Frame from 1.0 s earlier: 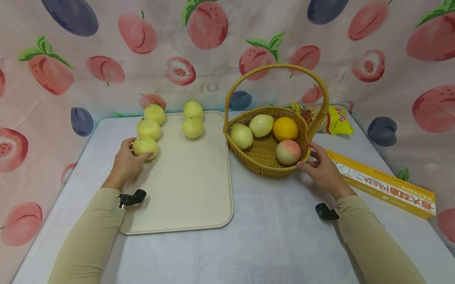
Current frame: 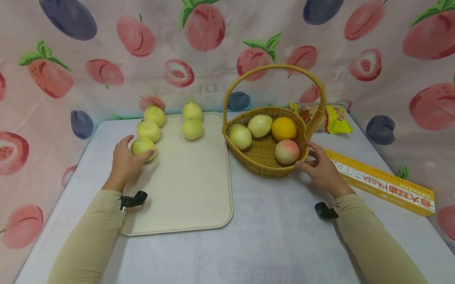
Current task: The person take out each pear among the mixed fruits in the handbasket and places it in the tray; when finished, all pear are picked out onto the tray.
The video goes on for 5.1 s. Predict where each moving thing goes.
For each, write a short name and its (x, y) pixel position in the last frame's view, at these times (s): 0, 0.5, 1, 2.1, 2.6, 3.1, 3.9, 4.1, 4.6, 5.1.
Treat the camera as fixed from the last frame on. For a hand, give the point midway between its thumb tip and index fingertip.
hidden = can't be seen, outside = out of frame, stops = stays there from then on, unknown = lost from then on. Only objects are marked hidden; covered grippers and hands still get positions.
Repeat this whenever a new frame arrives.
yellow-green pear: (240, 136) (240, 136) (240, 136) (240, 136) (241, 136) (242, 137) (247, 140) (249, 141) (259, 144) (265, 142)
left hand: (145, 143) (165, 136) (199, 139) (251, 133) (251, 128) (253, 124) (254, 124) (255, 125) (258, 132) (264, 134)

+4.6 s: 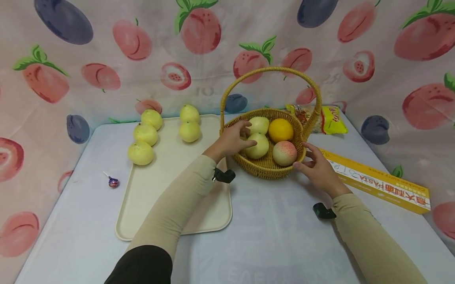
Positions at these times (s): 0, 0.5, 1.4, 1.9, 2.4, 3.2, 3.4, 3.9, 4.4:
yellow-green pear: (257, 146) (262, 144) (262, 144) (262, 145) (261, 151) stops
left hand: (255, 133) (261, 135) (268, 138) (267, 138) (268, 140) (271, 147) (271, 148) stops

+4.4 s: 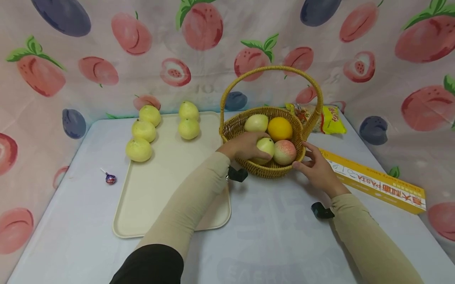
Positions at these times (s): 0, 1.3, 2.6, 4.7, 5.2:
yellow-green pear: (263, 150) (233, 140) (189, 149) hidden (187, 146)
left hand: (272, 149) (239, 137) (193, 145) unknown

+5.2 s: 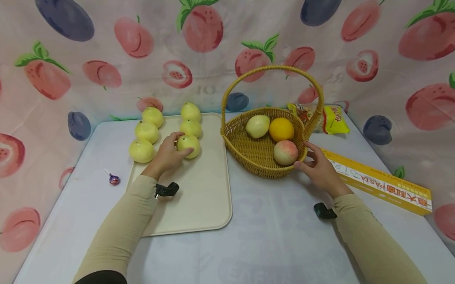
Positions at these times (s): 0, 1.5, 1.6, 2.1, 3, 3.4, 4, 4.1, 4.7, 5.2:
yellow-green pear: (258, 126) (258, 126) (258, 126) (258, 126) (260, 125) (260, 126) (263, 134) (263, 134) (263, 143) (263, 143)
left hand: (190, 140) (248, 136) (252, 134) (264, 124) (267, 124) (267, 126) (266, 125) (266, 126) (270, 135) (272, 140)

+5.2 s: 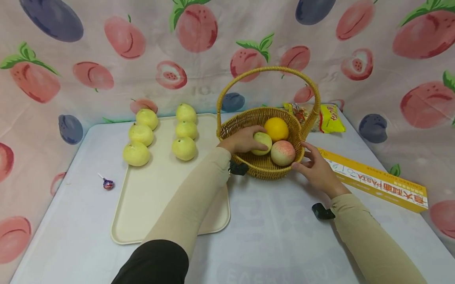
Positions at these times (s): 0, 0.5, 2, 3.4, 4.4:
yellow-green pear: (260, 144) (260, 143) (232, 144) (163, 172) (151, 173)
left hand: (269, 140) (270, 140) (241, 141) (170, 168) (156, 166)

